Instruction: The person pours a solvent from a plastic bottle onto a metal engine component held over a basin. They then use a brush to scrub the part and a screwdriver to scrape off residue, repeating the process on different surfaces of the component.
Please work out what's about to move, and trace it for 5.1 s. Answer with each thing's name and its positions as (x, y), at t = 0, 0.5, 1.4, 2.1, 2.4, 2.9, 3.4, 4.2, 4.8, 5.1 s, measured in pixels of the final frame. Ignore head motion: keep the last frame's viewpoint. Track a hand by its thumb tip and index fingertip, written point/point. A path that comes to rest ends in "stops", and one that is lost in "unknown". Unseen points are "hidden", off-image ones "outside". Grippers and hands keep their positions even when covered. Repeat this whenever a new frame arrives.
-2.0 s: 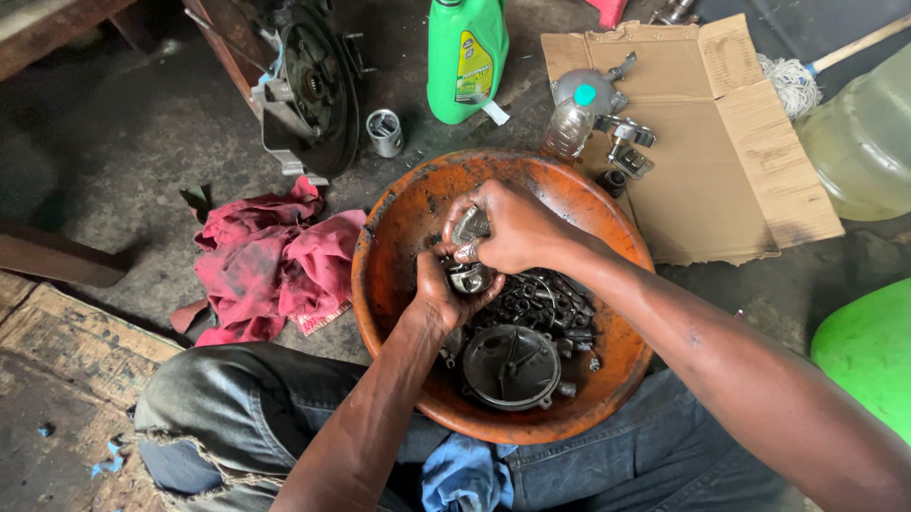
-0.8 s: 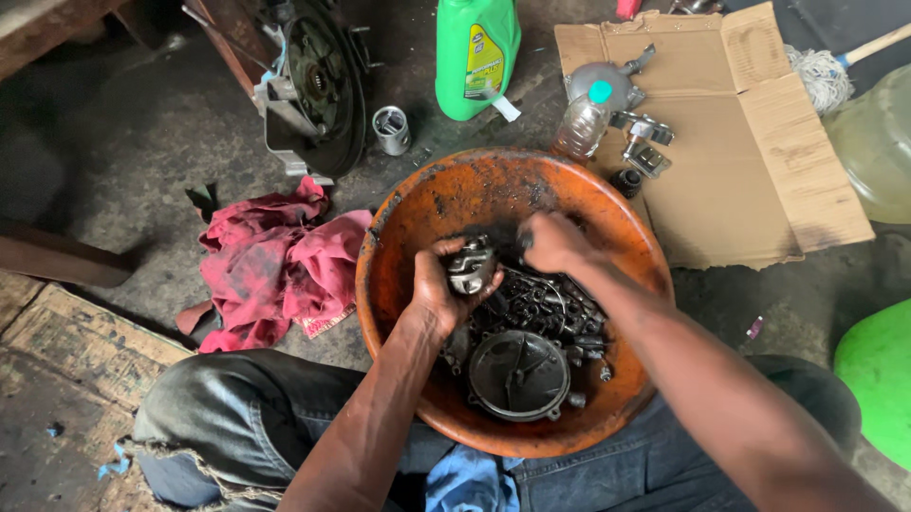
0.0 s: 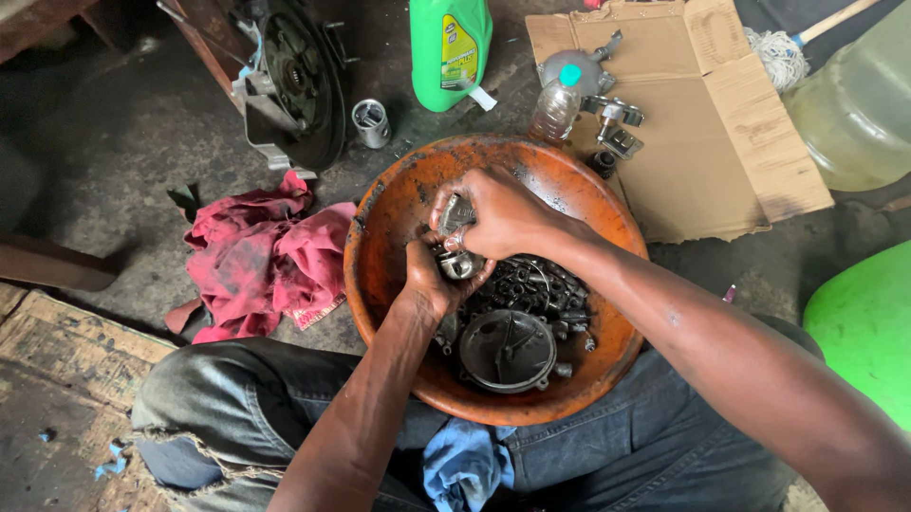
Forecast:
small metal engine component: (457, 262) (457, 266) (432, 236) (449, 242) (459, 243) (461, 243) (467, 249) (461, 248) (457, 235) (459, 238)
green-handled screwdriver: hidden hidden hidden (570, 201) (537, 213) (528, 248) (534, 239) (536, 259) (537, 231) (545, 229)
left hand: (442, 234)/(470, 227) (440, 234)/(474, 225) (415, 212)/(440, 209) (429, 217)/(449, 213) (442, 223)/(467, 218) (451, 219)/(472, 224) (465, 222)/(482, 233) (455, 221)/(479, 230) (436, 215)/(453, 213) (440, 216)/(459, 215)
right hand: (447, 238)/(441, 221) (454, 238)/(432, 228) (505, 264)/(508, 255) (514, 228)/(519, 222) (487, 238)/(497, 228) (503, 249)/(499, 254) (512, 260)/(504, 265) (499, 251)/(501, 254) (484, 245)/(500, 240) (492, 248)/(502, 241)

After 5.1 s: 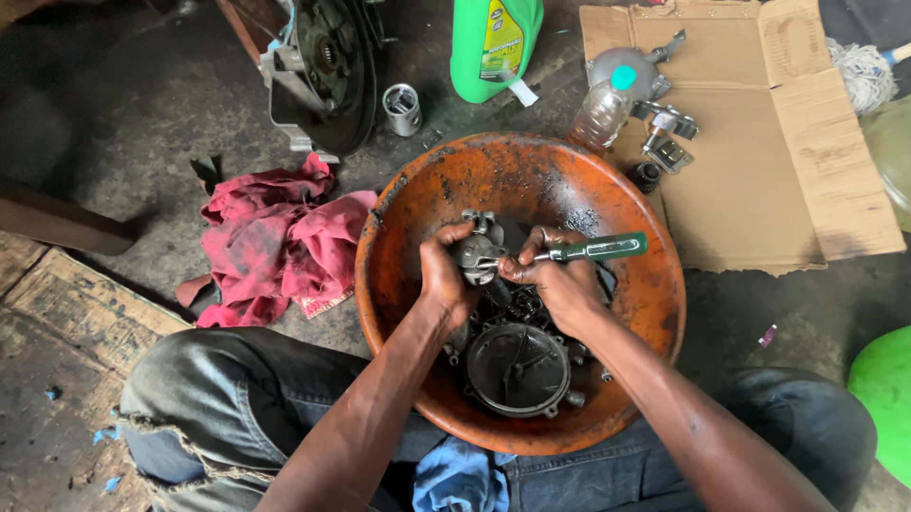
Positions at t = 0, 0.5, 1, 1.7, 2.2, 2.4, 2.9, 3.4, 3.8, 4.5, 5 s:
green-handled screwdriver: (572, 252) (570, 254) (574, 259) (555, 294) (532, 303) (551, 301) (563, 263) (575, 255) (542, 320) (534, 304) (571, 277)
left hand: (461, 225)/(481, 226) (456, 224)/(472, 227) (458, 230)/(454, 228) (457, 230)/(469, 230) (462, 237)/(472, 237) (445, 230)/(460, 230) (456, 229)/(473, 231) (452, 238)/(452, 231) (456, 237)/(449, 230) (461, 234)/(472, 236) (446, 228)/(461, 231)
right hand: (513, 265)/(524, 260) (504, 262)/(518, 267) (511, 263)/(522, 259) (504, 274)/(511, 278) (503, 284)/(505, 283) (523, 276)/(520, 279) (501, 271)/(514, 270) (512, 270)/(520, 260) (504, 284)/(511, 292) (507, 291)/(506, 289) (508, 268)/(529, 273)

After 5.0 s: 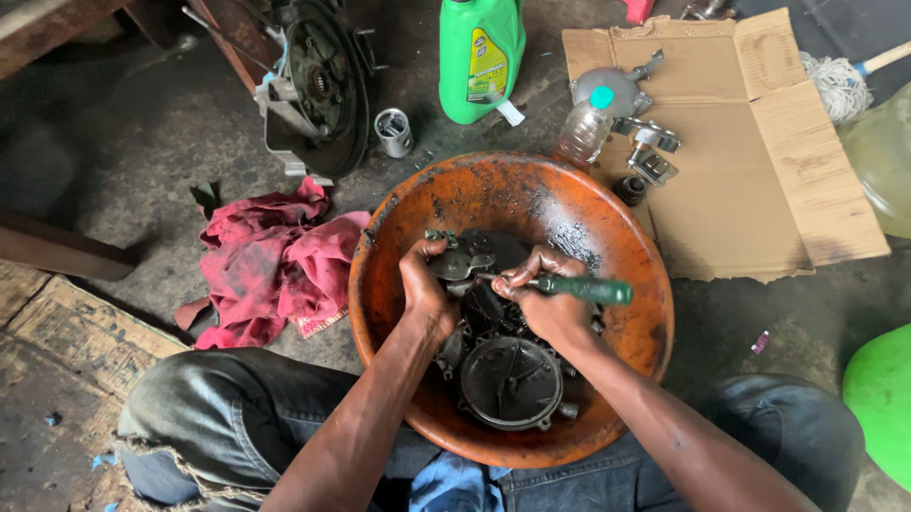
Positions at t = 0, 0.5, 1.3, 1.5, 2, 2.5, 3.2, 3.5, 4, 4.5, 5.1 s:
small metal engine component: (458, 259) (461, 263) (465, 262) (470, 260) (466, 254) (472, 256) (509, 250) (488, 279) (495, 257) (487, 272) (477, 262)
green-handled screwdriver: (561, 286) (521, 342) (566, 272) (563, 280) (572, 270) (548, 298) (634, 236) (625, 236) (614, 242) (603, 245) (598, 249)
left hand: (438, 241)/(453, 244) (442, 246)/(455, 251) (450, 254)/(445, 241) (455, 250)/(446, 243) (454, 243)/(444, 237) (459, 236)/(459, 233) (521, 254)/(513, 216) (499, 290)/(487, 238) (501, 277)/(487, 235) (499, 286)/(493, 249) (494, 275)/(484, 252)
right hand: (498, 279)/(519, 283) (500, 302)/(497, 305) (501, 283)/(511, 279) (492, 278)/(509, 281) (502, 277)/(515, 270) (510, 282)/(502, 283) (582, 238)/(600, 240) (577, 240)/(591, 244) (568, 249)/(580, 250) (561, 251)/(572, 253) (554, 255)/(567, 256)

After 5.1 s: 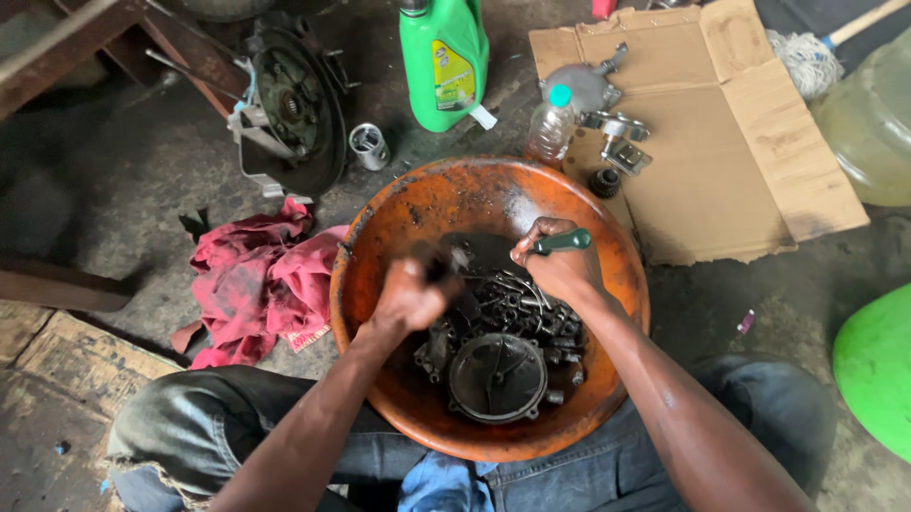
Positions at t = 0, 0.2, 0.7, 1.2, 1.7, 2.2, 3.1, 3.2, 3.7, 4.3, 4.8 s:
small metal engine component: (438, 265) (418, 252) (428, 257) (434, 268) (437, 270) (441, 276) (436, 273) (439, 277) (436, 272) (441, 292) (440, 295)
green-handled screwdriver: (554, 243) (547, 241) (517, 278) (524, 269) (513, 293) (512, 285) (517, 289) (512, 291) (480, 348) (496, 340) (502, 333)
left hand: (454, 275)/(446, 255) (402, 226)/(425, 230) (406, 230)/(436, 233) (424, 247)/(466, 265) (429, 250)/(467, 269) (438, 257)/(468, 279) (427, 259)/(458, 274) (430, 260)/(458, 277) (423, 257)/(454, 268) (439, 268)/(460, 289) (443, 266)/(460, 293)
right hand: (513, 252)/(524, 252) (502, 252)/(513, 246) (465, 284)/(471, 276) (475, 276)/(478, 270) (470, 286)/(474, 281) (469, 293)/(473, 287) (466, 295)/(469, 291) (465, 298)/(467, 295) (452, 316)/(447, 317) (454, 318)/(446, 320) (452, 310)/(447, 315)

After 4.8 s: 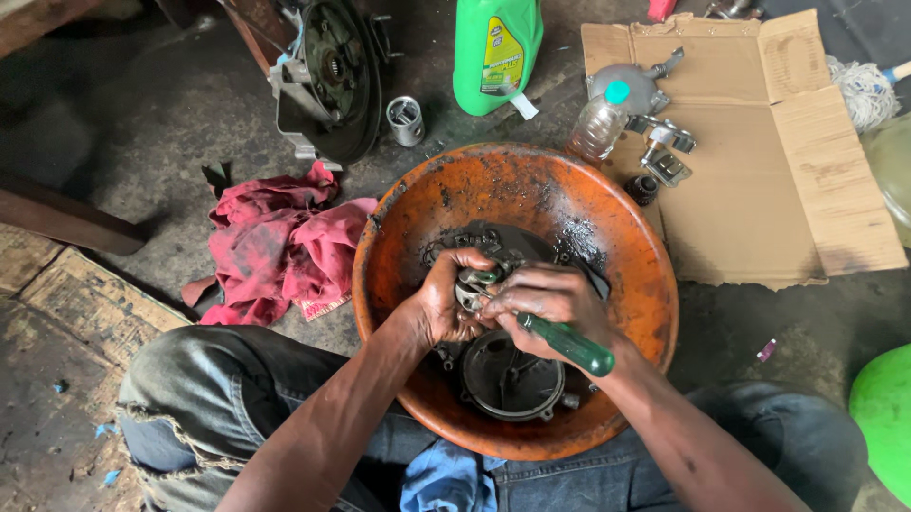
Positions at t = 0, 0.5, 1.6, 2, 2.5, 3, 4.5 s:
small metal engine component: (478, 284) (470, 255) (467, 242) (431, 224) (491, 274) (481, 280) (462, 247)
green-handled screwdriver: (548, 333) (577, 268) (520, 320) (563, 300) (631, 251) (636, 252) (614, 253)
left hand: (485, 256)/(499, 285) (463, 243)/(484, 237) (460, 246)/(449, 218) (457, 239)/(436, 222) (491, 300)/(476, 241) (484, 295)/(485, 236) (460, 246)/(477, 244)
right hand: (497, 302)/(492, 307) (515, 286)/(512, 279) (493, 290)/(497, 291) (515, 283)/(524, 283) (565, 245)/(575, 243) (568, 246)/(578, 244) (555, 254)/(566, 250)

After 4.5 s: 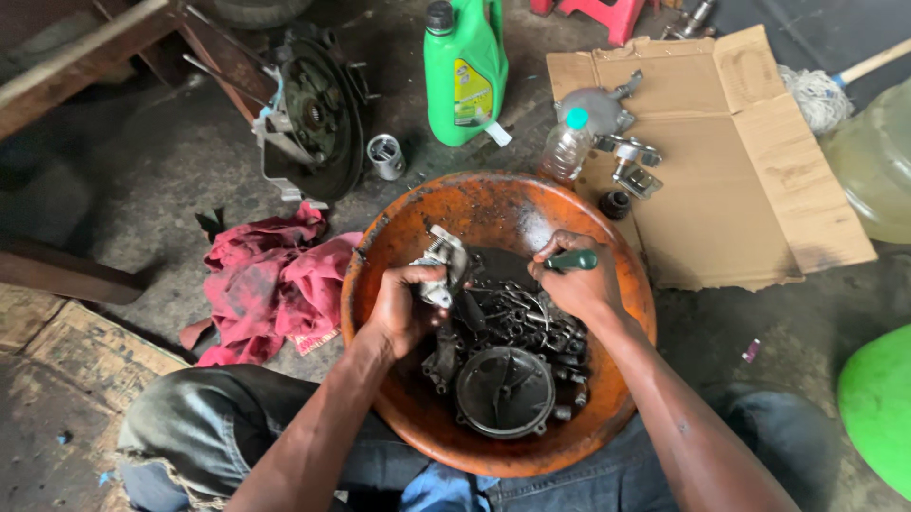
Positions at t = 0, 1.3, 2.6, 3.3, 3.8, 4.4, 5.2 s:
small metal engine component: (440, 267) (460, 265) (434, 260) (436, 272) (422, 271) (418, 271) (430, 274)
green-handled screwdriver: (567, 262) (491, 268) (475, 216) (443, 268) (443, 268) (443, 268) hidden
small grey scrubbing pad: hidden hidden hidden hidden (550, 303) (494, 249) (505, 268)
left hand: (437, 266)/(455, 263) (445, 259)/(471, 275) (418, 243)/(430, 237) (399, 235)/(439, 238) (387, 239)/(431, 249) (411, 261)/(434, 259) (406, 248)/(443, 261)
right hand: (530, 266)/(540, 261) (493, 284)/(495, 280) (500, 264)/(505, 261) (546, 292)/(535, 282) (547, 317)/(546, 284) (518, 248)/(512, 233) (516, 274)/(507, 255)

